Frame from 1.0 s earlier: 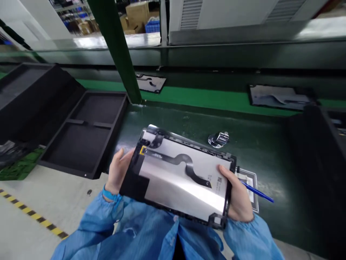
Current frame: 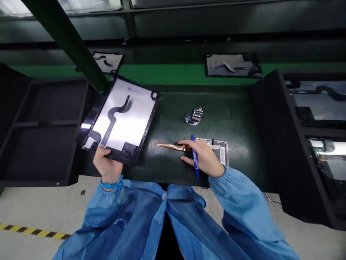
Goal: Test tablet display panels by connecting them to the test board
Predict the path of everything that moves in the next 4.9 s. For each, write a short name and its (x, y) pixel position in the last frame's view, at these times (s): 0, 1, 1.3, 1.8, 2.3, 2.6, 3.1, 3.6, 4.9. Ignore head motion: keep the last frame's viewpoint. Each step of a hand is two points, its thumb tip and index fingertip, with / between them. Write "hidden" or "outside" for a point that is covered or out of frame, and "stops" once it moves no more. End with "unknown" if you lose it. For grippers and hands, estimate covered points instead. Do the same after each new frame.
tablet display panel: (123, 119) (146, 139) stops
tablet display panel: (89, 124) (126, 141) stops
blue pen: (195, 157) (197, 155) (175, 173) (166, 173) (199, 153) (195, 149) (197, 149) (198, 154) (196, 155)
left hand: (111, 147)/(108, 132) (146, 179)/(165, 178) (129, 149)/(120, 134) (133, 149)/(124, 133) (134, 139)/(134, 128) (150, 136)/(145, 139) (153, 146)/(149, 160) (165, 146)/(164, 150) (167, 145)/(164, 156)
right hand: (181, 155)/(178, 143) (185, 143)/(182, 137) (146, 158)/(153, 164) (146, 159)/(152, 167) (185, 136)/(183, 137) (171, 144)/(184, 143) (169, 145)/(184, 142) (170, 148)/(185, 149) (169, 152)/(181, 150)

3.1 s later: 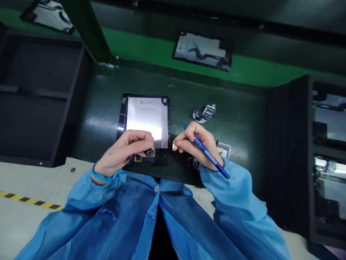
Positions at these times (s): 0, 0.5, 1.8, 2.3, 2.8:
blue pen: (206, 152) (206, 157) (202, 158) (203, 159) (206, 159)
left hand: (157, 141)/(149, 155) (168, 141)/(166, 146) (170, 140)/(165, 152) (170, 141)/(165, 153) (172, 142)/(170, 153)
right hand: (175, 141)/(191, 141) (175, 145)/(192, 148) (171, 149)/(186, 149) (172, 150)/(189, 150) (173, 151)/(191, 152)

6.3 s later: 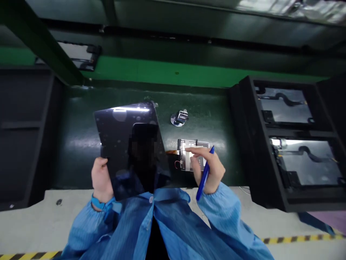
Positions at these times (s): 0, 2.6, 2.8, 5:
tablet display panel: (132, 150) (155, 162) (159, 160) (152, 149)
blue pen: (205, 173) hidden (244, 173) (182, 97)
left hand: (109, 159)/(109, 159) (121, 175)/(123, 173) (133, 170)/(136, 172) (119, 154)/(125, 148)

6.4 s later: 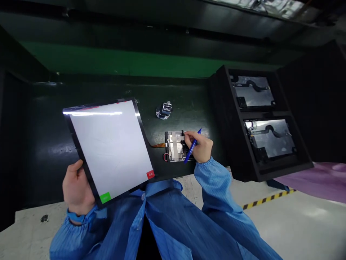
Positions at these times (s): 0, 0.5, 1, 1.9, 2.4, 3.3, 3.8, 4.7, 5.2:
tablet display panel: (111, 152) (100, 144) (130, 197) (114, 158) (114, 158) (44, 42) (102, 42) (39, 51) (39, 51)
tablet display panel: (101, 114) (101, 114) (101, 114) (101, 114) (101, 114) (101, 114) (101, 114) (117, 136) (124, 147)
blue pen: (192, 147) (185, 154) (174, 141) (155, 151) (161, 147) (170, 135) (161, 149) (182, 137) (178, 135)
orange flex cable: (158, 145) (158, 145) (152, 146) (141, 149) (142, 141) (146, 146) (142, 147) (158, 122) (156, 123)
left hand: (88, 164)/(83, 161) (76, 162)/(89, 147) (94, 181)/(114, 170) (131, 154)/(137, 148) (128, 154)/(129, 156) (8, 44)/(20, 49) (132, 64)/(127, 49) unknown
right hand: (186, 135)/(182, 134) (166, 141)/(163, 138) (149, 138)/(145, 125) (141, 146)/(152, 147) (147, 136)/(156, 138) (161, 127)/(158, 121) (152, 151)/(152, 146) (161, 129)/(158, 129) (159, 127)/(162, 126)

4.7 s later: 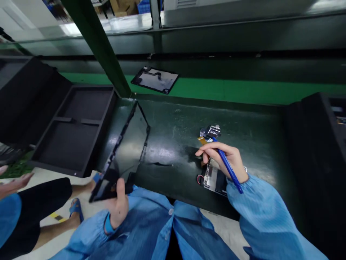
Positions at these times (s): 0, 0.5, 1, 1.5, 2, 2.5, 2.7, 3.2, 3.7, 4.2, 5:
tablet display panel: (161, 144) (163, 154) (169, 153) stops
blue pen: (228, 165) (223, 162) (210, 158) (207, 167) (205, 173) (208, 176) (210, 178) (213, 180) stops
orange flex cable: (203, 142) (200, 143) (189, 144) (184, 154) (188, 162) (191, 164) (187, 165) stops
right hand: (204, 149)/(200, 149) (202, 148)/(205, 147) (188, 147)/(195, 145) (186, 154)/(190, 152) (182, 166)/(186, 160) (183, 169)/(188, 166) (183, 170)/(193, 169) (184, 170)/(198, 170) stops

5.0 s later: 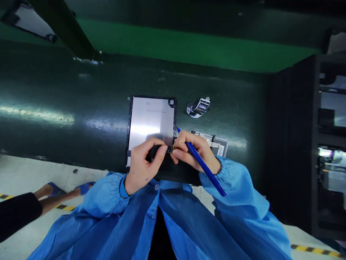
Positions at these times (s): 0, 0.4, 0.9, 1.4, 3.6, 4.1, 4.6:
tablet display panel: (151, 132) (151, 132) (151, 132) (151, 132) (116, 131) (142, 138) (148, 143)
blue pen: (201, 162) (200, 162) (199, 163) hidden (221, 159) (214, 172) (165, 176)
orange flex cable: (174, 149) (173, 149) (177, 145) (179, 141) (179, 141) (179, 141) hidden
left hand: (166, 146)/(166, 152) (167, 147)/(166, 153) (170, 152)/(171, 157) (119, 134)/(124, 125) (103, 139)/(93, 130) (116, 146)/(113, 142) (123, 148)/(127, 150)

